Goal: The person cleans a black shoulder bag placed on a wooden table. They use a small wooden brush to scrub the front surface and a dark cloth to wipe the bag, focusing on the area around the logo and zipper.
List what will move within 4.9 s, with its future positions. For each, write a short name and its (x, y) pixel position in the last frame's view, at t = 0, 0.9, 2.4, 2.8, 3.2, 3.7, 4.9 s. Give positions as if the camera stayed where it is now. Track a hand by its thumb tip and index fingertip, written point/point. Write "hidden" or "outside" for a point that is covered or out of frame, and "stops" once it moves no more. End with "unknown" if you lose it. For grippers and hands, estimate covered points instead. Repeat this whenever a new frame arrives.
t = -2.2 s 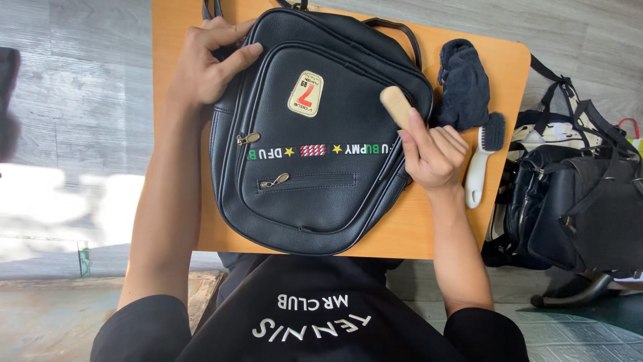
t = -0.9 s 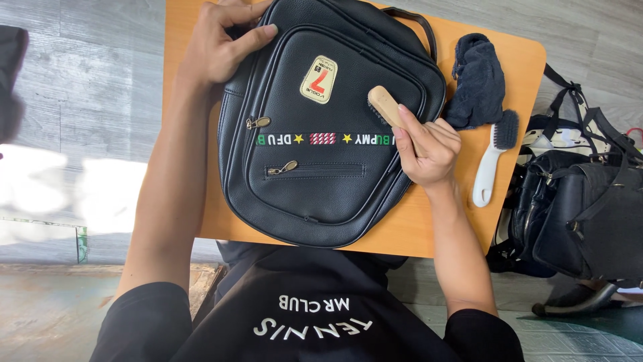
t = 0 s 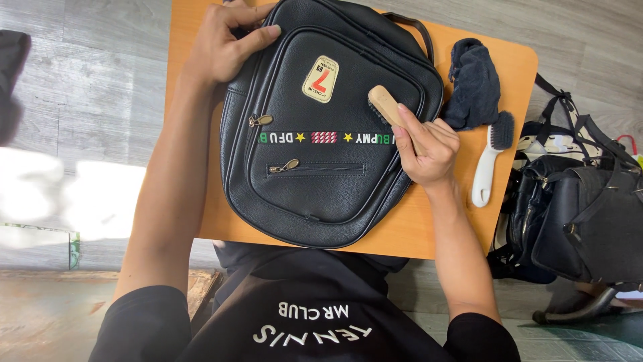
small wooden brush: (389, 109) (389, 110) (384, 116) (378, 127) (364, 140) (403, 108) (374, 121)
left hand: (277, 30)/(287, 9) (278, 32)/(239, 41) (279, 37)/(291, 32) (276, 50)/(295, 21) (282, 41)/(295, 32) (282, 39)/(289, 37) (322, 89)/(328, 46)
right hand: (399, 125)/(403, 107) (399, 126)/(401, 107) (398, 134)/(398, 115) (392, 139)/(392, 127) (378, 153)/(373, 141) (416, 126)/(413, 111) (387, 140)/(381, 123)

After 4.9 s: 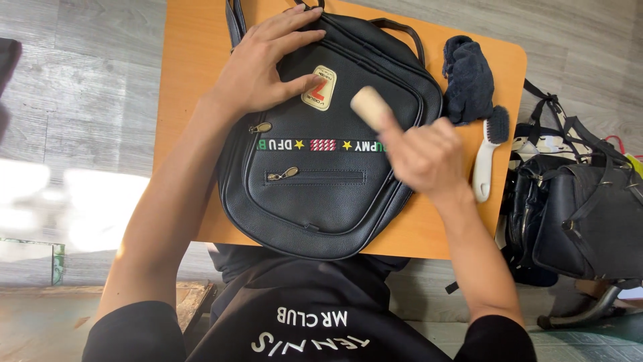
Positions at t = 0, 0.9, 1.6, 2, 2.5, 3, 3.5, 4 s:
small wooden brush: (374, 111) (332, 104) (298, 87) (299, 81) (275, 138) (294, 99) (304, 63) (298, 62)
left hand: (320, 79)/(325, 35) (314, 49)/(322, 29) (247, 11)/(310, 13) (247, 10)/(310, 18) (247, 7)/(310, 20) (247, 8)/(310, 23) (244, 8)/(308, 24) (238, 3)/(305, 22)
right hand: (387, 131)/(380, 112) (344, 122)/(340, 95) (315, 99)/(299, 79) (321, 97)/(300, 69) (300, 150)/(277, 128) (314, 115)/(298, 88) (336, 86)/(305, 54) (322, 81)/(304, 53)

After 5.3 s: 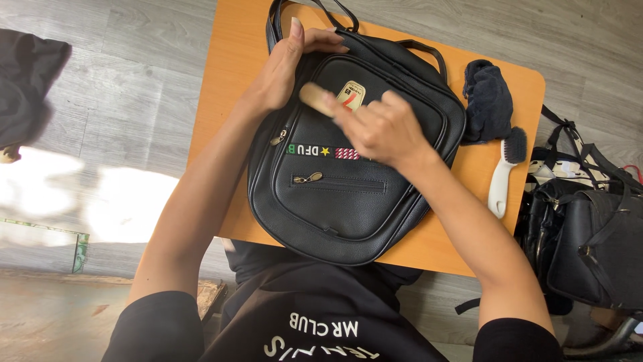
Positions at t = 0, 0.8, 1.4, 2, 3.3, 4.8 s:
small wooden brush: (323, 102) (352, 81) (357, 84) (366, 66) (335, 153) (388, 112)
right hand: (339, 113)/(325, 93) (373, 98)/(354, 74) (376, 98)/(359, 76) (379, 83)/(371, 59) (353, 165)/(338, 148) (400, 131)/(395, 108)

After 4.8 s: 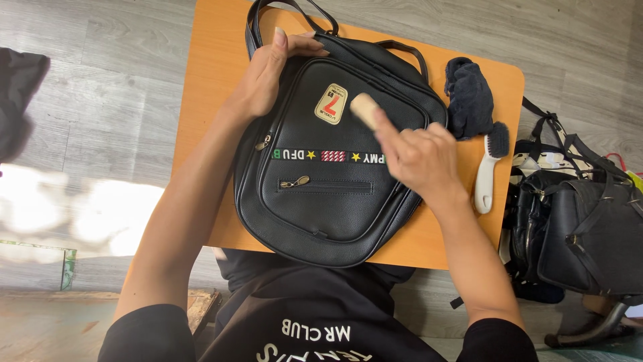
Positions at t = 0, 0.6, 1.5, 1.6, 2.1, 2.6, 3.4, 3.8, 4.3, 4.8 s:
small wooden brush: (370, 114) (343, 153) (376, 154) (410, 138) (395, 152) (395, 134) (430, 114) (407, 141) (386, 122) (369, 105)
right hand: (383, 132)/(376, 110) (359, 162)/(345, 145) (386, 173)/(380, 154) (421, 157)/(417, 133) (407, 169)/(401, 149) (416, 142)/(398, 134) (447, 128)/(436, 113) (421, 159)/(410, 143) (411, 133)/(389, 130) (392, 118)/(367, 108)

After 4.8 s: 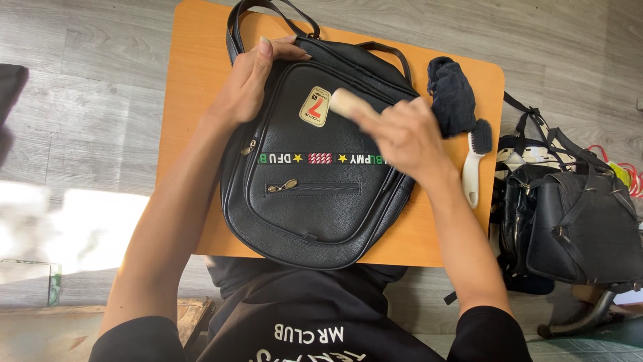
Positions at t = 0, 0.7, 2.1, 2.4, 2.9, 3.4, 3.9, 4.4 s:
small wooden brush: (353, 107) (337, 136) (347, 115) (335, 136) (351, 113) (338, 126) (328, 143) (334, 132)
left hand: (263, 43)/(305, 57) (264, 42)/(303, 56) (273, 41)/(274, 52) (274, 41)/(275, 53) (275, 40)/(274, 52) (277, 42)/(277, 52) (278, 41)/(269, 53) (278, 42)/(271, 52)
right hand: (376, 119)/(350, 110) (360, 143)/(335, 139) (360, 132)/(353, 116) (349, 149)/(340, 137) (362, 133)/(358, 115) (351, 143)/(346, 127) (345, 155)/(334, 141) (352, 146)/(342, 131)

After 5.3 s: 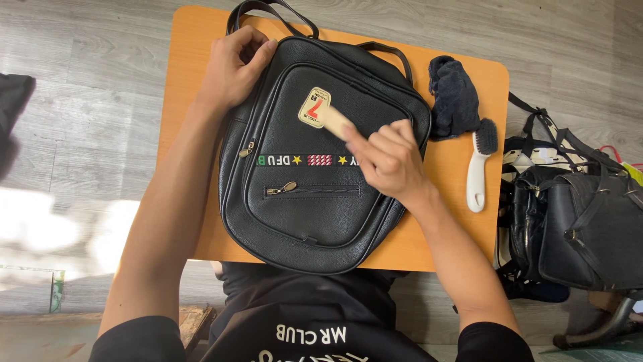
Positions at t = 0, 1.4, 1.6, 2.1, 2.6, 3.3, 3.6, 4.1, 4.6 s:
small wooden brush: (338, 123) (339, 118) (337, 119) (329, 141) (364, 107) (461, 178) (436, 186) (419, 182) (419, 182)
dark cloth: (454, 98) (454, 98) (454, 98) (454, 98) (454, 98) (454, 98) (454, 98) (447, 87) (302, 76)
left hand: (274, 43)/(267, 54) (276, 42)/(267, 60) (275, 41)/(266, 61) (277, 42)/(264, 66) (277, 43)/(264, 66) (277, 42)/(257, 66) (276, 42)/(263, 65) (275, 44)/(261, 65) (286, 60)/(258, 65)
right hand: (351, 142)/(343, 126) (355, 137)/(347, 119) (355, 137)/(347, 119) (347, 151)/(335, 141) (374, 124)/(368, 109) (449, 195)/(458, 172) (429, 198)/(440, 176) (436, 104)/(460, 58) (306, 100)/(294, 63)

